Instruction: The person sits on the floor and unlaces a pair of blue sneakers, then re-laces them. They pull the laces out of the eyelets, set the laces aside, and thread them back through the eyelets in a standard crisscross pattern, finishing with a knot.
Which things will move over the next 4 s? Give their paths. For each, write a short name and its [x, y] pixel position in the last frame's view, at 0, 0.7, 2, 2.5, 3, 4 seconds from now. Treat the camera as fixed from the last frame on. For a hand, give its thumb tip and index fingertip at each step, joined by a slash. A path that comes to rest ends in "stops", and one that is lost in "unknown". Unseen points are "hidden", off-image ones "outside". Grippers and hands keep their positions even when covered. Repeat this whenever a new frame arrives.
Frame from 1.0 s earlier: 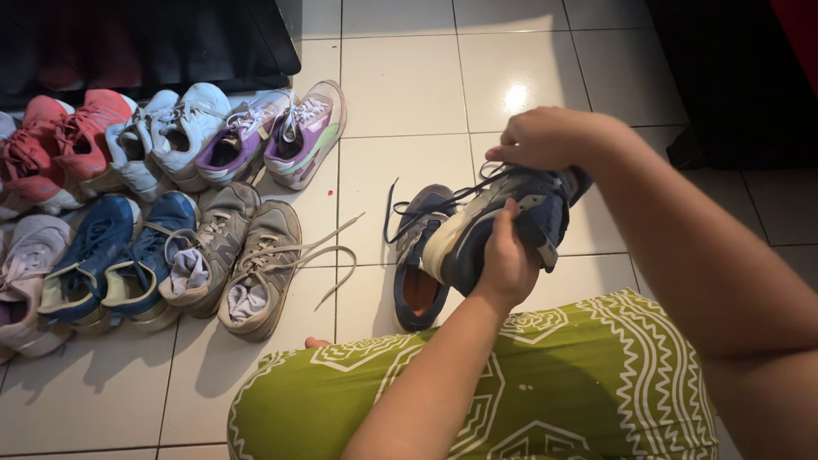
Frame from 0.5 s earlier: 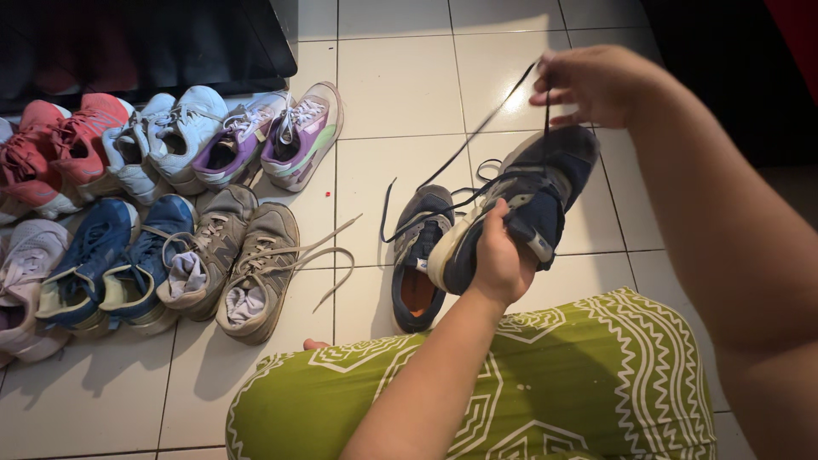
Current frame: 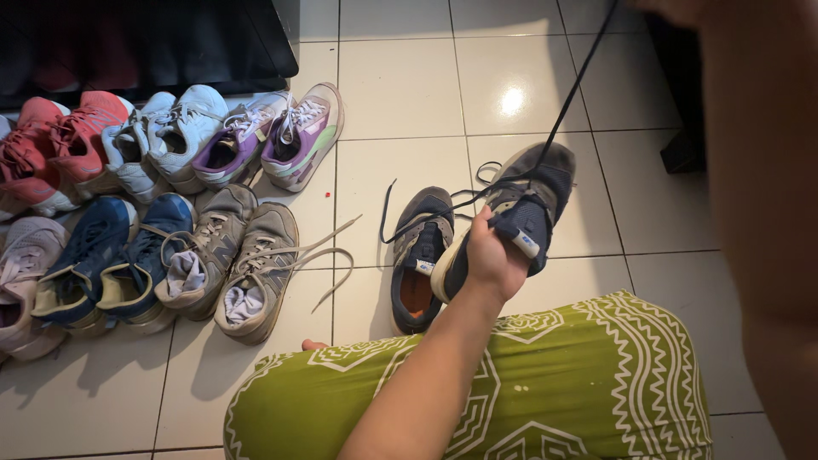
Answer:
navy blue sneaker: [518, 211] [499, 206] [492, 195] [499, 196] [501, 203] [505, 207]
dark navy shoelace: [533, 117] [572, 136] [500, 168] [492, 153] [489, 165] [486, 171]
left hand: [486, 207]/[529, 199] [471, 199]/[510, 192] [453, 195]/[489, 185] [458, 185]/[494, 178] [486, 191]/[510, 186] [527, 237]/[524, 207]

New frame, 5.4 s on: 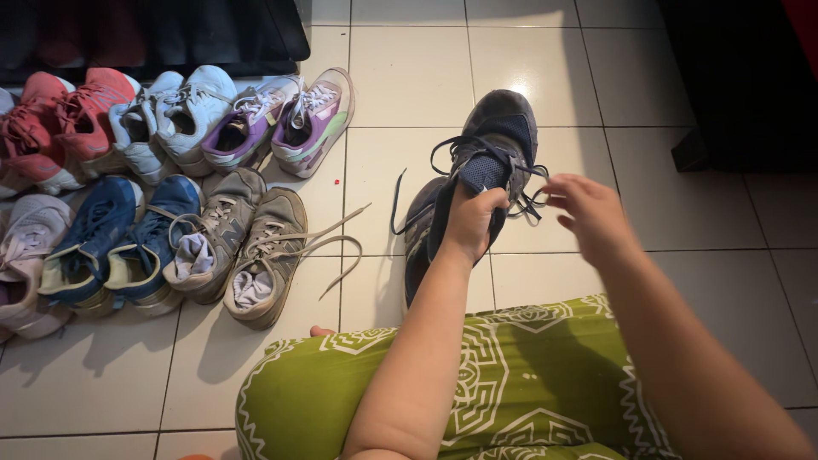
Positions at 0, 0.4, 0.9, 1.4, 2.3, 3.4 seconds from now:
navy blue sneaker: [487, 164] [476, 163] [497, 164] [506, 156] [508, 150] [515, 145]
dark navy shoelace: [511, 169] [527, 166] [538, 184] [532, 167] [534, 170] [551, 172]
left hand: [503, 198]/[502, 174] [487, 195]/[480, 183] [503, 205]/[492, 197] [460, 181]/[500, 166] [426, 183]/[496, 154] [429, 185]/[505, 157]
right hand: [562, 180]/[553, 181] [797, 197]/[777, 199] [602, 176]/[594, 174] [577, 164]/[558, 169] [544, 178]/[552, 177] [546, 180]/[561, 159]

